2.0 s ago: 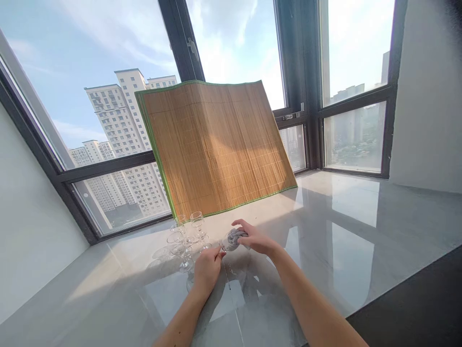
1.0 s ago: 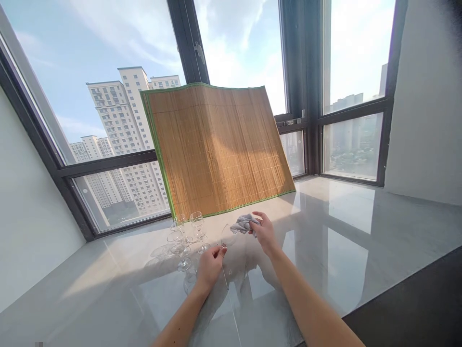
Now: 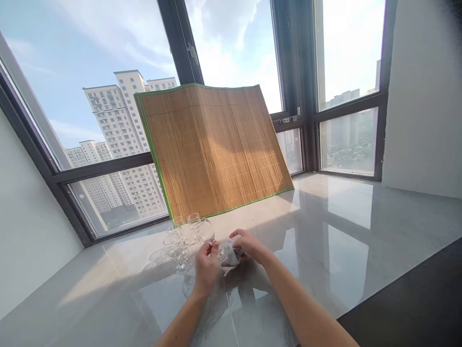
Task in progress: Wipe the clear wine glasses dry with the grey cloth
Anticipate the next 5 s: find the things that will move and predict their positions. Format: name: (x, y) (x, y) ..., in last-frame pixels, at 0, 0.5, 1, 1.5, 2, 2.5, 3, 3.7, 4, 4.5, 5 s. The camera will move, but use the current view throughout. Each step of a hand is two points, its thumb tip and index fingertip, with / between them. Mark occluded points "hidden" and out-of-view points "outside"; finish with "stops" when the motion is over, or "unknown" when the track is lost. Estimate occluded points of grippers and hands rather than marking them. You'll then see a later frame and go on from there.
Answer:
grey cloth: (230, 254) (227, 259) (230, 245) (239, 235) (241, 236) (240, 235) (240, 233) (233, 246) (232, 245) (227, 244) (236, 227)
clear wine glass: (208, 237) (218, 239) (235, 227) (246, 218) (249, 216) (245, 212) stops
clear wine glass: (194, 253) (194, 253) (194, 253) (194, 253) (197, 247) (201, 241) (202, 237) (215, 235) (213, 236) (213, 237) (222, 245)
left hand: (218, 242)/(218, 252) (221, 250)/(222, 259) (210, 247)/(210, 246) (204, 245)/(194, 243) (208, 245)/(197, 238) (208, 244)/(205, 240) (211, 244)/(208, 241) (214, 246)/(217, 252) (213, 246)/(215, 255) (211, 247)/(213, 252) (218, 253)/(222, 256)
right hand: (234, 249)/(230, 239) (230, 248)/(225, 227) (235, 237)/(239, 221) (245, 226)/(254, 211) (249, 229)/(259, 217) (248, 228)/(258, 215) (247, 229)/(255, 217) (243, 243)/(237, 222) (235, 240)/(235, 220) (233, 242)/(231, 225) (244, 233)/(238, 216)

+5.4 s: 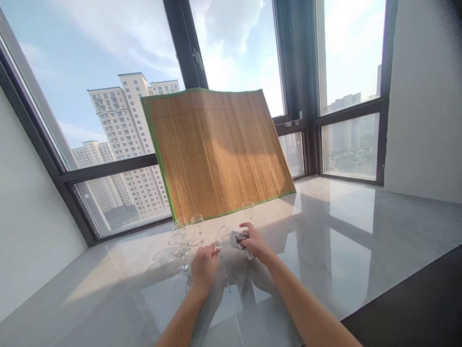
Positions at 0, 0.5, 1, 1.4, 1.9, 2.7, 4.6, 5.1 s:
grey cloth: (240, 240) (242, 231) (237, 239) (239, 247) (239, 235) (241, 231) (217, 271) (226, 251)
clear wine glass: (222, 240) (227, 245) (226, 247) (228, 245) (226, 246) (222, 236) (220, 239) (233, 231)
clear wine glass: (188, 255) (188, 255) (188, 255) (188, 255) (188, 255) (188, 255) (184, 250) (193, 243)
left hand: (216, 250)/(219, 250) (218, 253)/(221, 253) (218, 254)/(220, 256) (219, 255)/(221, 253) (221, 255)/(222, 259) (228, 245)/(226, 256) (191, 252)/(182, 247) (201, 247)/(196, 245)
right hand: (241, 244)/(239, 227) (245, 235)/(242, 221) (242, 240)/(237, 227) (238, 237)/(243, 224) (237, 241)/(237, 224) (238, 232)/(244, 222) (223, 275)/(212, 254) (232, 256)/(226, 239)

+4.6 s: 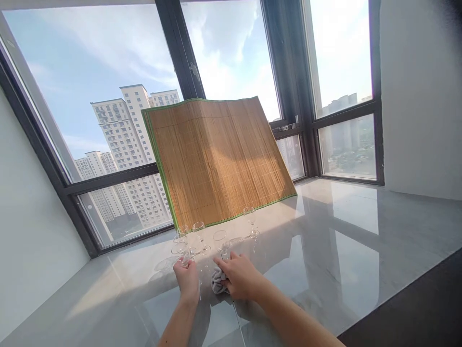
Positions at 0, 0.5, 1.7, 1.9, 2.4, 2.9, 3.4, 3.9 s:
grey cloth: (219, 280) (228, 259) (240, 245) (242, 247) (236, 249) (227, 247) (233, 240) (235, 250)
clear wine glass: (222, 247) (234, 238) (253, 227) stops
clear wine glass: (186, 259) (195, 252) (196, 250) (197, 249) (197, 250) (200, 249) (218, 248) (222, 249)
left hand: (194, 261)/(184, 256) (203, 256)/(198, 253) unknown
right hand: (226, 284)/(214, 263) (234, 264)/(228, 246) (247, 247)/(239, 234) (245, 256)/(245, 239) (247, 255)/(239, 247) (233, 254)/(226, 233) (242, 250)/(237, 232) (236, 239)/(233, 238)

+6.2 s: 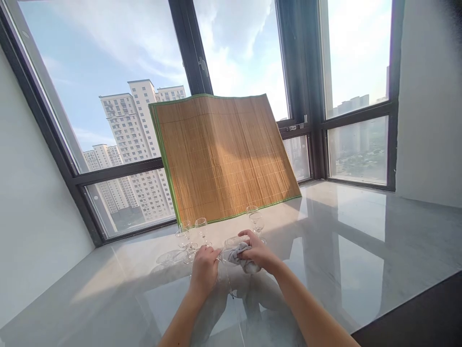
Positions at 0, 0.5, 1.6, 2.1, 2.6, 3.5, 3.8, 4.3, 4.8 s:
grey cloth: (240, 255) (266, 224) (286, 223) (287, 226) (287, 228) (296, 221) (268, 239) (235, 255) (228, 246)
clear wine glass: (228, 251) (227, 253) (264, 241) stops
clear wine glass: (185, 245) (185, 245) (185, 245) (185, 245) (183, 246) (218, 242) (228, 246) (230, 248) (220, 253)
left hand: (215, 259)/(223, 253) (234, 259)/(233, 261) (266, 250)/(266, 240) (251, 245)/(252, 243) (189, 250)/(178, 247) (217, 250)/(217, 246) (222, 254)/(224, 255) (222, 257)/(230, 256) (212, 252)/(219, 252)
right hand: (241, 256)/(239, 237) (268, 221)/(276, 214) (288, 223)/(295, 215) (290, 227)/(294, 218) (289, 228)/(293, 219) (293, 221)/(308, 215) (270, 243)/(273, 230) (247, 262)/(231, 254) (232, 248)/(229, 238)

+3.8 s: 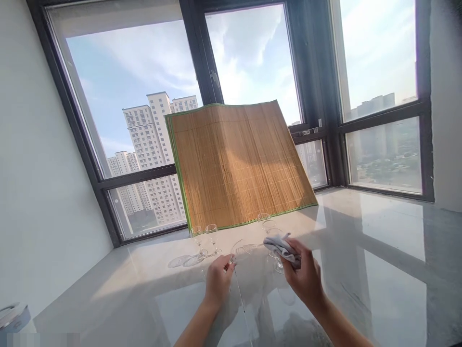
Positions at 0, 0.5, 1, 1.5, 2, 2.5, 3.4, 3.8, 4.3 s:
grey cloth: (282, 251) (247, 265) (239, 255) (233, 263) (242, 254) (239, 262) (241, 258) (243, 252) (233, 277)
clear wine glass: (239, 254) (241, 258) (230, 261) (226, 263) (225, 257) (228, 259) (232, 252) (234, 250) (226, 251)
left hand: (233, 263)/(235, 264) (233, 266)/(241, 266) (223, 260)/(230, 260) (219, 262)/(227, 256) (217, 260)/(223, 254) (221, 258)/(226, 253) (230, 264)/(233, 270) (230, 260)/(235, 270) (232, 272)/(234, 273)
right hand: (284, 255)/(288, 242) (259, 273)/(243, 264) (243, 257)/(240, 246) (238, 267)/(233, 250) (250, 259)/(244, 243) (239, 261)/(241, 245) (239, 256)/(244, 241) (245, 252)/(248, 240) (238, 281)/(231, 268)

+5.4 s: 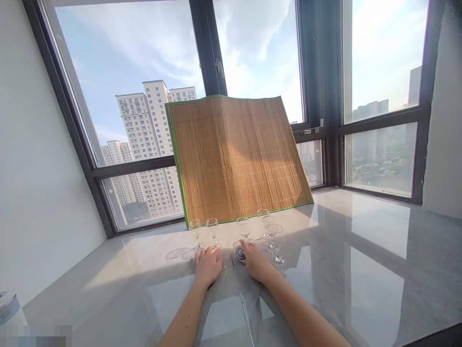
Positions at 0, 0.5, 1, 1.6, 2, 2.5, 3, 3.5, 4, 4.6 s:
grey cloth: (240, 254) (245, 246) (243, 255) (239, 246) (243, 247) (240, 244) (249, 240) (243, 253) (246, 240) (238, 254)
clear wine glass: (243, 231) (249, 227) (249, 223) stops
clear wine glass: (212, 232) (212, 232) (216, 240) (230, 250) (232, 250) (232, 251) (235, 246) (231, 250) (231, 246) (219, 236)
left hand: (220, 256)/(222, 249) (222, 257)/(222, 254) (219, 252)/(218, 256) (220, 254)/(225, 256) (221, 253)/(229, 248) (222, 255)/(227, 258) (225, 254)/(228, 253) (219, 253)/(228, 248) (230, 253)/(230, 259) (227, 243)/(228, 253)
right hand: (252, 260)/(240, 244) (255, 252)/(244, 236) (252, 260)/(242, 241) (247, 251)/(243, 229) (248, 251)/(246, 231) (245, 249)/(245, 227) (258, 248)/(253, 227) (247, 256)/(244, 238) (247, 240)/(250, 228) (240, 257)/(239, 241)

